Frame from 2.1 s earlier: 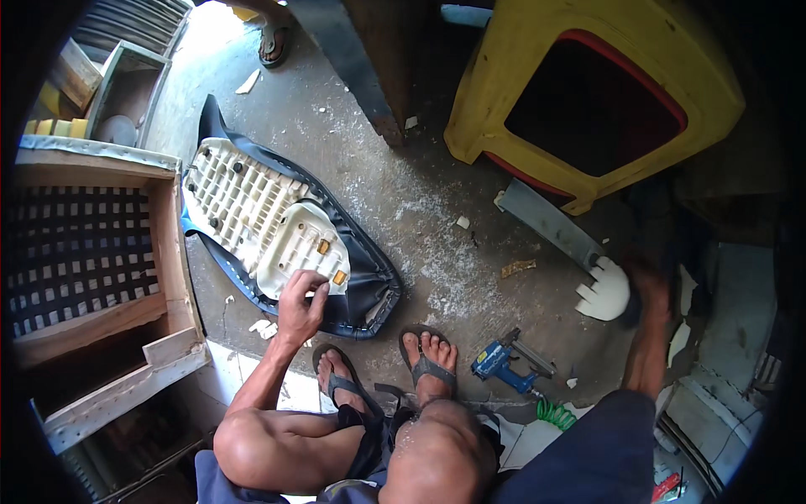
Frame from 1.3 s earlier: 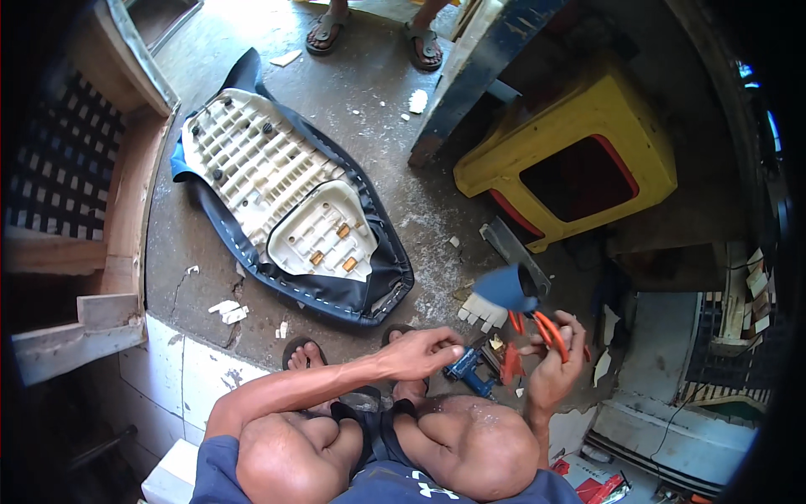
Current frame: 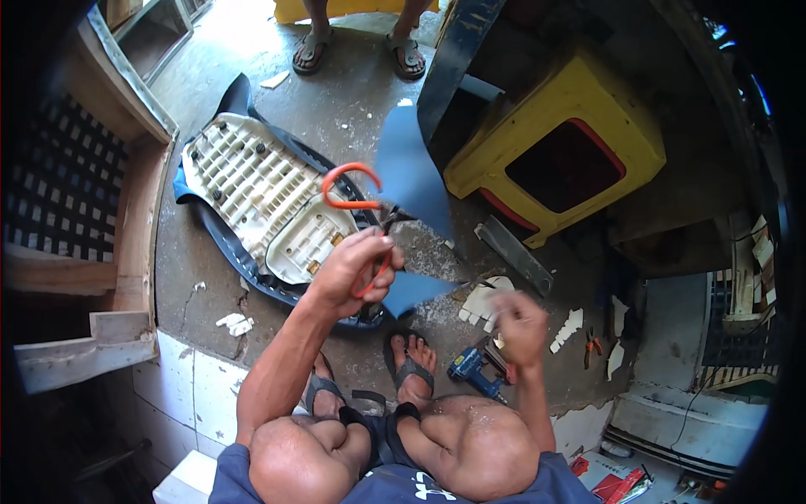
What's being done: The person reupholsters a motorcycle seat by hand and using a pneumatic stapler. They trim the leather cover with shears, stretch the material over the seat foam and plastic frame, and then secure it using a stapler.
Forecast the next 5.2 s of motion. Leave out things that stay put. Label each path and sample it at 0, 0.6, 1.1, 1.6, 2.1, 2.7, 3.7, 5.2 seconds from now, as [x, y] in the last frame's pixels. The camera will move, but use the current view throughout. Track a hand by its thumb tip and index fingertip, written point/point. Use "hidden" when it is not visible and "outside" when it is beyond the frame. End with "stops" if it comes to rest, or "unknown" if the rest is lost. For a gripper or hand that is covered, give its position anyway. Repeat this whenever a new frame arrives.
orange-handled shears: [375, 223] [460, 284] [435, 298] [444, 300] [466, 254] [428, 265] [409, 263] [415, 263]
blue leather scrap: [413, 183] [556, 308] stops
left hand: [388, 238]/[384, 245] [443, 314]/[446, 298] [427, 285]/[433, 287] [420, 281]/[438, 296] [390, 327]/[389, 277] stops
right hand: [494, 301]/[489, 296] [447, 304]/[441, 282] [447, 315]/[433, 281] [454, 291]/[435, 273] [468, 242]/[461, 228] [418, 269]/[433, 269] [419, 266]/[425, 266] [413, 270]/[427, 276]

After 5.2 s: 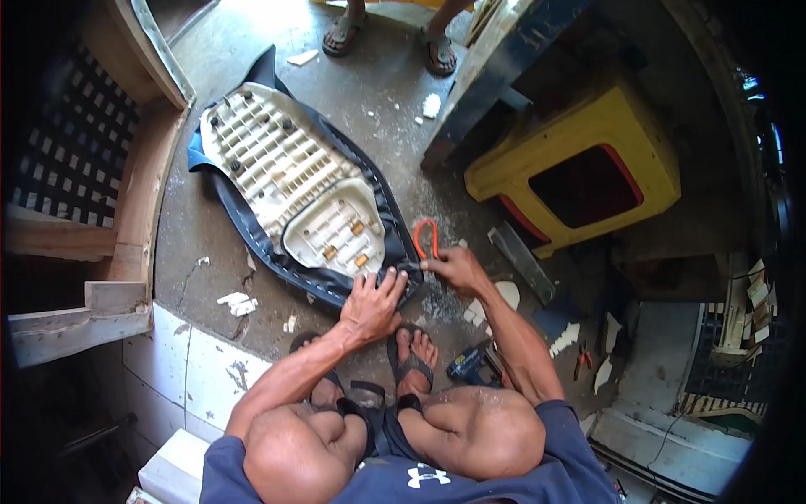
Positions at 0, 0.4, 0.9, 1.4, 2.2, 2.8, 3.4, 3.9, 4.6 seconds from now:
orange-handled shears: [426, 258] [425, 257] [426, 252] [490, 262] stops
left hand: [396, 317]/[403, 273] [393, 315]/[400, 269] [393, 314]/[397, 270] [391, 269]/[378, 268] [393, 273]/[391, 275] [398, 272]/[379, 281] [391, 278]/[381, 264] [384, 285]/[379, 262] [397, 275]/[382, 260]
right hand: [424, 265]/[436, 272] [415, 264]/[433, 265] [412, 257]/[415, 265] [408, 287]/[422, 253] [391, 293]/[407, 257] [389, 293]/[402, 261] [402, 236]/[380, 238] [371, 239]/[384, 222] [462, 393]/[471, 376]

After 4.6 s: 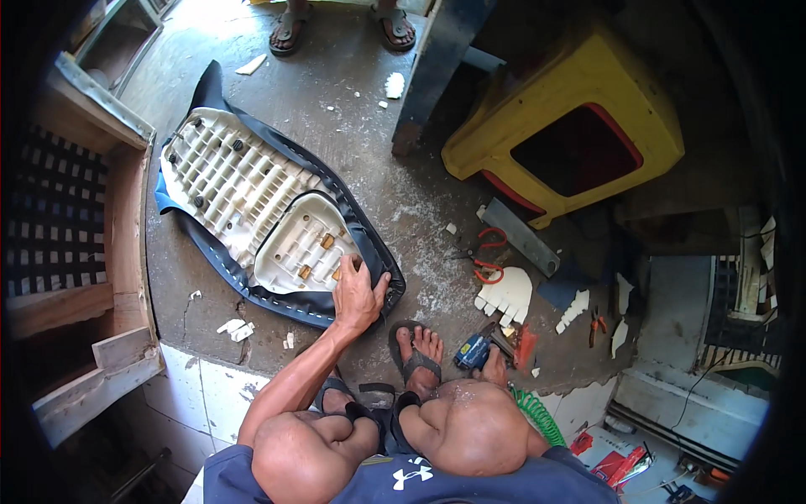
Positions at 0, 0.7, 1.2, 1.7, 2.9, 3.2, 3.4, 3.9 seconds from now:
blue pneumatic stapler: [481, 350] [414, 293] [403, 292] [404, 299] [455, 313] [420, 293] [410, 291] [412, 290]
left hand: [387, 277]/[369, 263] [391, 278]/[372, 270] [387, 278]/[375, 267] [394, 280]/[378, 271] [390, 279]/[377, 244] [395, 278]/[384, 244] stops
right hand: [475, 379]/[483, 361] [439, 302]/[428, 283] [435, 301]/[428, 282] [437, 314]/[430, 290] [461, 323]/[459, 301] [442, 295]/[437, 280] [444, 295]/[437, 277] [447, 300]/[445, 283]

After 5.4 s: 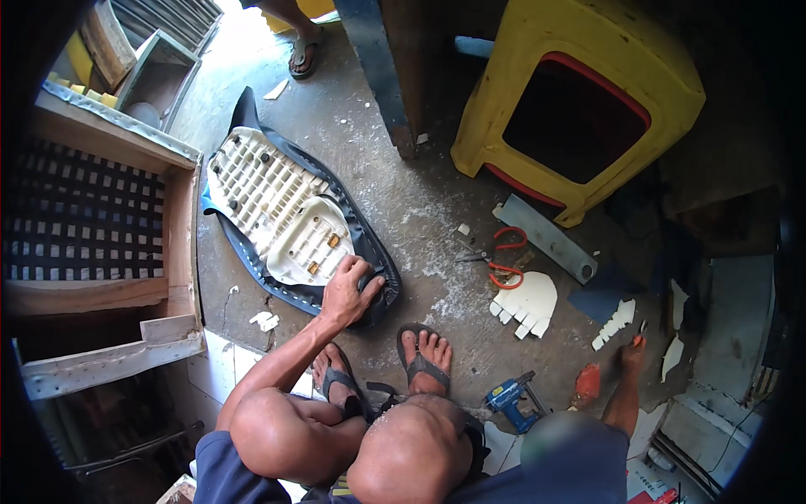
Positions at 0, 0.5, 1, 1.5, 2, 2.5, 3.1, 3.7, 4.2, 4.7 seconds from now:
motorcycle seat with black cover: [292, 219] [293, 218] [291, 216] [289, 215] [288, 214] [284, 217] [303, 214] [128, 293] [131, 313] [271, 379]
orange-handled pliers: [639, 338] [549, 295] [409, 316] [405, 311] [407, 304] [540, 317] [540, 317] [540, 317] [540, 317] hidden
blue leather scrap: [597, 299] [597, 299] [597, 299] [597, 299] [597, 299] [597, 299] [620, 292] [591, 321] stops
white notched foam piece: [526, 302] [526, 302] [526, 302] [526, 302] [526, 302] [526, 302] [575, 265] [567, 274] stops
left hand: [381, 284]/[370, 272] [388, 276]/[371, 270] [390, 279]/[375, 271] [392, 277]/[377, 269] [391, 278]/[380, 271] [362, 193]/[329, 185] [368, 203]/[333, 190] [64, 314]/[69, 284] [112, 413]/[118, 368] [186, 353]/[169, 303]
right hand: [628, 342]/[640, 340] [565, 328]/[554, 322] [422, 340]/[410, 321] [414, 331]/[409, 322] [422, 327]/[424, 314] [470, 295]/[501, 267] [564, 288]/[591, 278] [366, 234]/[370, 201] [222, 199]/[210, 184] [458, 394]/[481, 387]

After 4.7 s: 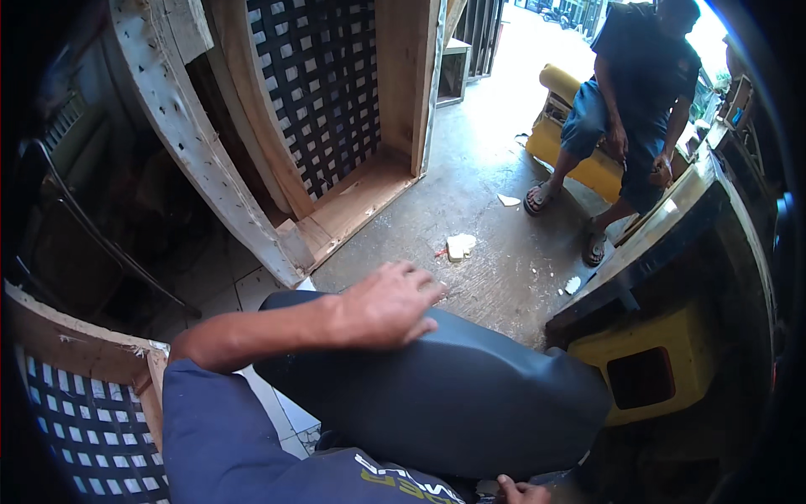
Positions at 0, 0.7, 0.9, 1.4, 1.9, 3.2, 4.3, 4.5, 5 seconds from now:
motorcycle seat with black cover: [435, 391] [438, 398] [454, 402] [452, 410] [477, 411] [474, 420] [483, 415] [485, 418] [468, 432]
left hand: [434, 335]/[446, 294] [283, 316]/[271, 294] [276, 294]/[283, 291] [266, 311]/[258, 308] [589, 375]/[559, 376] [583, 346]/[560, 352] [566, 384]/[513, 382] [567, 382]/[514, 383] [545, 398]/[509, 421]
right hand: [518, 468]/[515, 475] [584, 405]/[594, 393] [615, 418]/[613, 411] [569, 423]/[584, 414] [561, 415]/[566, 418] [588, 390]/[596, 386] [540, 354]/[539, 360] [539, 358]/[538, 364] [503, 386]/[500, 388]

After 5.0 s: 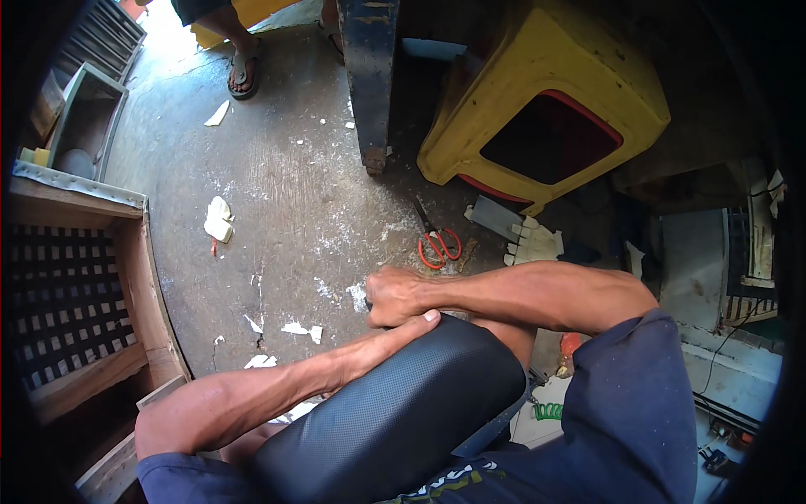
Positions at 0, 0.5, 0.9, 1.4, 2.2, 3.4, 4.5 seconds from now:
motorcycle seat with black cover: [397, 409] [398, 424] [395, 440] [447, 390] [420, 479] [309, 426] [304, 427]
blue pneumatic stapler: hidden hidden hidden [524, 378] [524, 378] [486, 439] [479, 426]
left hand: [433, 311]/[429, 342] [431, 333]/[432, 369] [424, 369]/[435, 387] [427, 383]/[438, 390] [465, 397]/[467, 386] [426, 376]/[429, 366] [433, 375]/[440, 369]
right hand: [384, 312]/[389, 307] [357, 375]/[369, 359] [347, 407]/[356, 387] [331, 495]/[320, 427] [430, 407]/[422, 370] [490, 458]/[496, 436] [477, 447]/[484, 430]

